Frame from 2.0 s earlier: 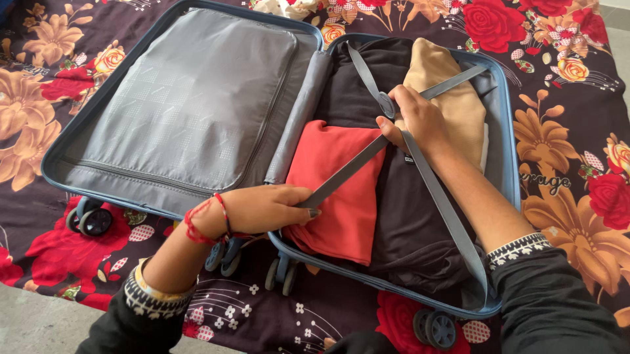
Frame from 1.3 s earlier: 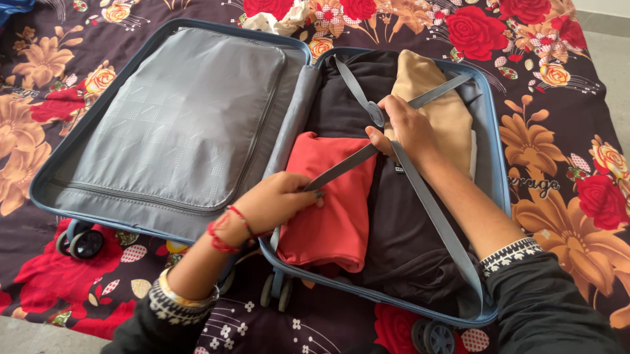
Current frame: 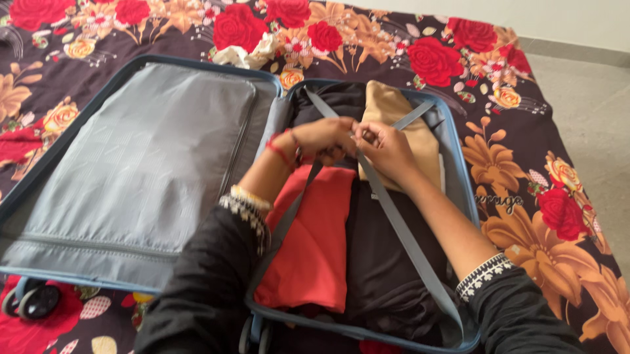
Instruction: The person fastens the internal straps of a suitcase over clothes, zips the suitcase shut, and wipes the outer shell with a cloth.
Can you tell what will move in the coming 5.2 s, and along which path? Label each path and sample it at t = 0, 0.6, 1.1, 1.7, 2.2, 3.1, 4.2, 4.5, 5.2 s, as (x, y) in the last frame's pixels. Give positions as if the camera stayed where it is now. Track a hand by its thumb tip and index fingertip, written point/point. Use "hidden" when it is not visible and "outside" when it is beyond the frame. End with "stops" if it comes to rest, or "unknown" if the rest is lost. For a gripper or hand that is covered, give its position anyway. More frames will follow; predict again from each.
grey strap with buckle clip: (348, 149) (354, 159) (354, 164) (354, 150) (348, 142) (349, 141) (351, 143) stops
left hand: (357, 151)/(360, 139) (352, 168)/(353, 163) (356, 174)/(358, 169) (352, 151)/(353, 147) (345, 136)/(340, 130) (347, 143)/(343, 133) (347, 137)/(344, 130) (348, 137)/(348, 130) (347, 140)/(351, 133)
right hand: (355, 140)/(357, 137) (353, 150)/(353, 131) (354, 153)/(352, 127) (355, 143)/(360, 124) (358, 138)/(354, 131) (366, 127)/(362, 125) (359, 135)/(352, 135) (360, 135)/(354, 135) (363, 129)/(358, 132)

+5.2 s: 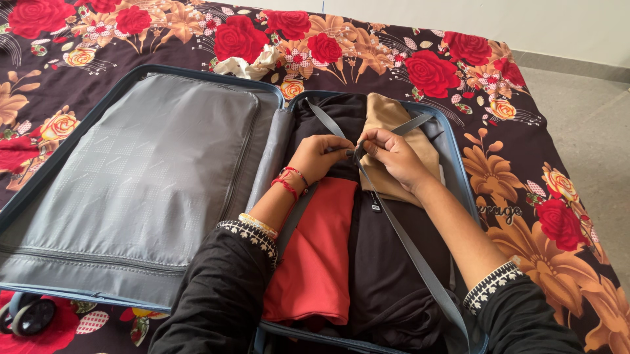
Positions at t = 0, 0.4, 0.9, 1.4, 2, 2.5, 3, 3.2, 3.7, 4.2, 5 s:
grey strap with oval buckle: (358, 152) (360, 151) (359, 160) (357, 158) (356, 91) (351, 99) (360, 107) (367, 117) (363, 157) (358, 164) (357, 163)
grey strap with buckle clip: (354, 159) (356, 160) (355, 170) (350, 180) (361, 221) (350, 202) (349, 195) (352, 188) (347, 175) stops
left hand: (348, 154)/(352, 147) (349, 160)/(355, 153) (346, 177)/(358, 163) (349, 193)/(357, 154) (351, 215)/(349, 209) (346, 207)/(351, 204) (346, 199)/(354, 190) (347, 191)/(352, 184) (344, 180)/(339, 164) (344, 174)/(342, 168) (343, 170)/(337, 166)
right hand: (364, 143)/(358, 146) (363, 145)/(359, 147) (363, 153)/(359, 154) (359, 157)/(362, 158) (363, 117)/(363, 113) (348, 106)/(356, 81) (361, 111)/(364, 107) (363, 120)/(370, 121) (366, 145)/(354, 149) (359, 152)/(349, 160) (363, 165)/(353, 159)

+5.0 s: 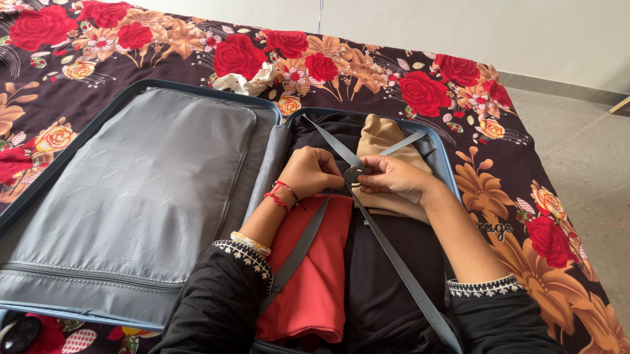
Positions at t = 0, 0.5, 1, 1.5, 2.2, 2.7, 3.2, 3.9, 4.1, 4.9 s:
grey strap with oval buckle: (353, 176) (351, 179) (346, 182) (351, 188) (346, 193) (344, 183) (348, 179) (350, 186) (344, 187) (346, 191)
grey strap with buckle clip: (348, 186) (348, 188) (348, 194) (350, 196) (346, 199) (343, 192) (348, 189) (348, 196) stops
left hand: (340, 183)/(335, 179) (344, 187)/(338, 181) (347, 200)/(330, 193) (344, 201)/(349, 188) (334, 179)/(335, 186) (338, 179)/(344, 183) (337, 187)/(344, 181) (340, 168)/(337, 177) (337, 155)/(339, 180) (344, 182)/(341, 191)
right hand: (359, 178)/(349, 172) (357, 183)/(348, 175) (345, 179)/(347, 179) (351, 180)/(358, 158) (359, 204)/(344, 184) (341, 212)/(347, 186) (347, 207)/(339, 175) (353, 198)/(349, 182) (354, 193)/(347, 177) (348, 187)/(347, 184)

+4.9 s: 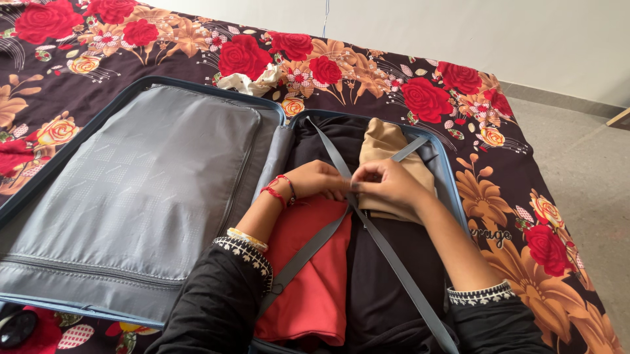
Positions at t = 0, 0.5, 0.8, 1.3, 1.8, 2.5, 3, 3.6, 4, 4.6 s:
folded beige garment: (395, 169) (395, 169) (395, 169) (395, 172) (396, 169) (399, 179) (398, 185) (393, 191) (400, 190) (405, 187)
folded black garment: (327, 144) (327, 144) (327, 144) (330, 151) (325, 159) (327, 168) (328, 163) (325, 175) (328, 167) (331, 160)
left hand: (349, 184)/(345, 192) (344, 198)/(341, 193) (366, 179)/(361, 150) (325, 138)/(315, 125) (323, 149)/(320, 147) (330, 141)/(319, 147) (325, 148)/(318, 148) (368, 161)/(358, 149) (368, 155)/(365, 142) (374, 201)/(364, 171)
right hand: (353, 188)/(351, 185) (368, 165)/(373, 159) (356, 179)/(371, 149) (365, 148)/(363, 132) (335, 138)/(331, 126) (339, 148)/(335, 135) (367, 160)/(370, 141) (375, 167)/(388, 147) (381, 163)/(388, 150) (378, 198)/(376, 174)

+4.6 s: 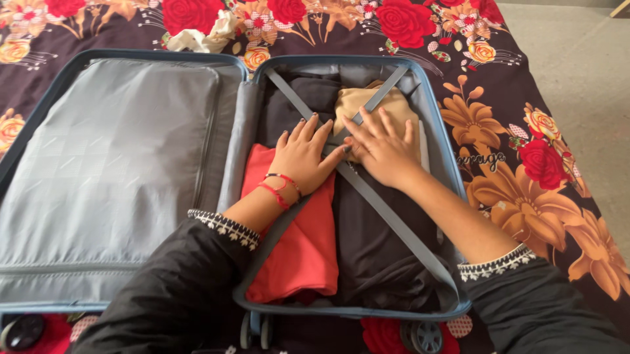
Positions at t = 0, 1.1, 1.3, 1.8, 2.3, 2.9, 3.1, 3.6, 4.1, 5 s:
folded coral-red garment: (293, 226) (276, 212) (269, 213) (257, 229) stops
left hand: (342, 149)/(329, 117) (266, 294)/(270, 249) (258, 292)/(273, 261) (260, 235)/(253, 237) (304, 236)/(291, 180) (311, 230)/(291, 180) (308, 216)/(286, 173) (298, 181)/(282, 153) (325, 187)/(302, 142) (333, 245)/(321, 187)
right hand: (349, 145)/(346, 119) (312, 292)/(290, 250) (302, 286)/(281, 257) (279, 291)/(284, 242) (273, 308)/(270, 228) (289, 308)/(295, 236) (303, 270)/(305, 229) (299, 200)/(283, 160) (329, 191)/(330, 143) (342, 229)/(339, 181)

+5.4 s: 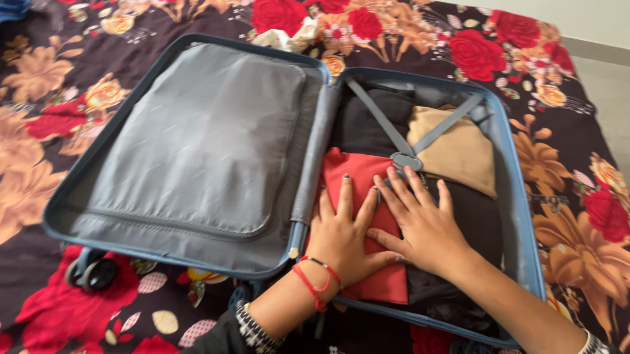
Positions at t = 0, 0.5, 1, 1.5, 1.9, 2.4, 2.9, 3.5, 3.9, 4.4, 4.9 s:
blue hard-shell suitcase: (309, 180) (309, 180) (309, 180) (309, 180) (309, 180) (309, 180) (309, 180) (309, 180) (309, 180) (324, 181) (320, 170)
left hand: (398, 258)/(374, 188) (383, 243)/(343, 181) (334, 212)/(295, 172) (184, 166)/(140, 135) (161, 170)/(117, 143) (151, 165)/(86, 149) (126, 156)/(91, 162) (93, 171)/(95, 176) (97, 169)/(99, 172) (113, 166)/(103, 170) (126, 135)/(116, 125)
right hand: (374, 237)/(382, 180) (356, 188)/(350, 156) (355, 188)/(346, 174) (254, 216)/(248, 161) (216, 265)/(203, 235) (214, 269)/(177, 233) (215, 270)/(173, 239) (220, 268)/(178, 242) (220, 263)/(180, 240) (210, 265)/(181, 239) (206, 227)/(198, 185)

